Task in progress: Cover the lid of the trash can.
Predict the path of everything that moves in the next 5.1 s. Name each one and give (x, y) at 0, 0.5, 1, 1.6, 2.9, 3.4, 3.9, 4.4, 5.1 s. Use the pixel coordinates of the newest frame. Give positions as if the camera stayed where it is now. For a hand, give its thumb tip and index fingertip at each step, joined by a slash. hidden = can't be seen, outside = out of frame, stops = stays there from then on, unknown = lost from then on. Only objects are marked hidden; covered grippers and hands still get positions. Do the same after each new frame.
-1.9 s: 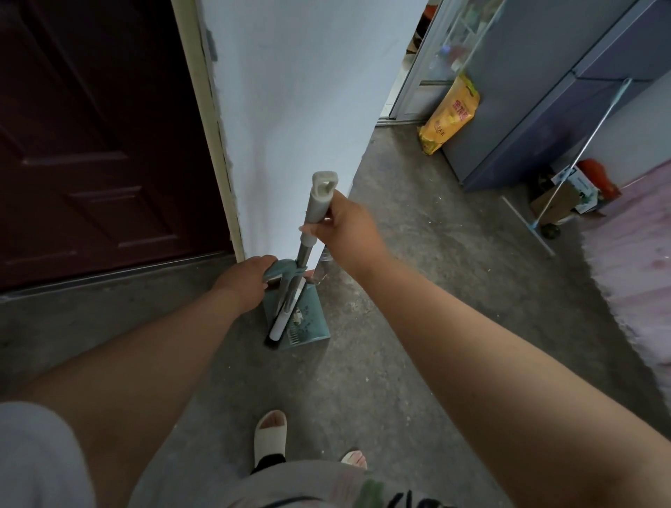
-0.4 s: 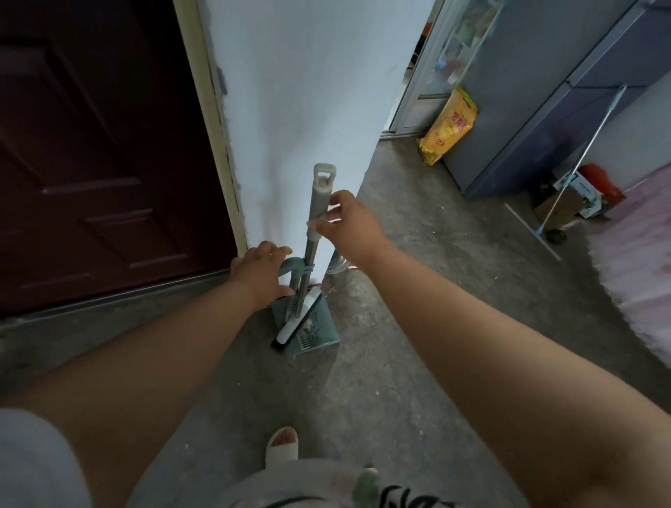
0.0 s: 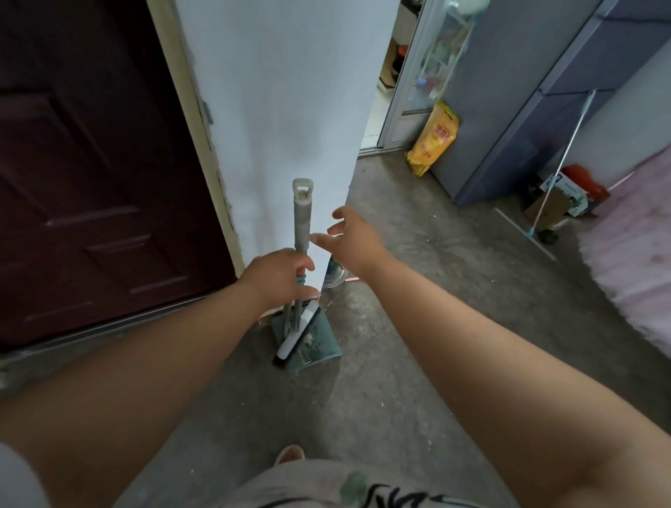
left hand: (321, 291)/(312, 270) (401, 319)/(402, 279) (521, 396)/(524, 334) outside outside outside outside outside outside
right hand: (310, 233)/(332, 214) (416, 270)/(443, 258) (560, 368)/(592, 368) outside outside outside outside outside outside

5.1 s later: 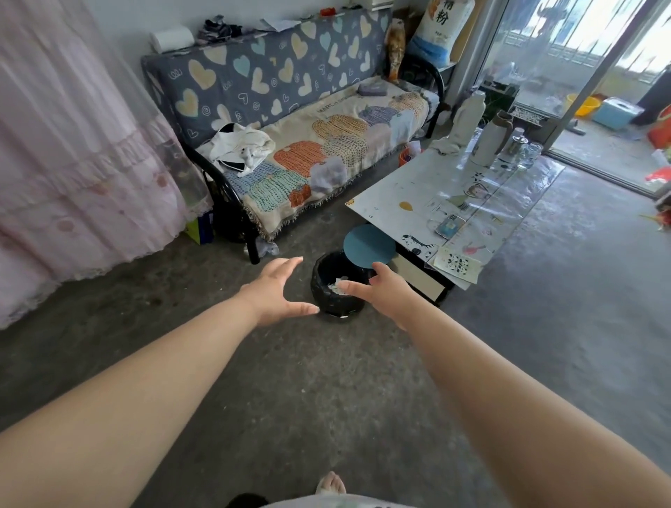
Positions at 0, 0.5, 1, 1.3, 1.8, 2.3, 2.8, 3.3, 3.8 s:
left hand: (317, 308)/(300, 256) (333, 269)/(323, 227) (299, 221)/(297, 196) (295, 207)/(294, 192) (317, 197)/(313, 191) (353, 198)/(345, 195) (356, 210)/(350, 209) (352, 228)/(347, 223) (352, 236)/(348, 231)
right hand: (337, 279)/(374, 260) (347, 240)/(381, 239) (326, 199)/(359, 212) (324, 192)/(357, 206) (354, 192)/(371, 206) (375, 197)/(387, 212) (375, 212)/(385, 230) (375, 237)/(385, 251) (378, 246)/(387, 258)

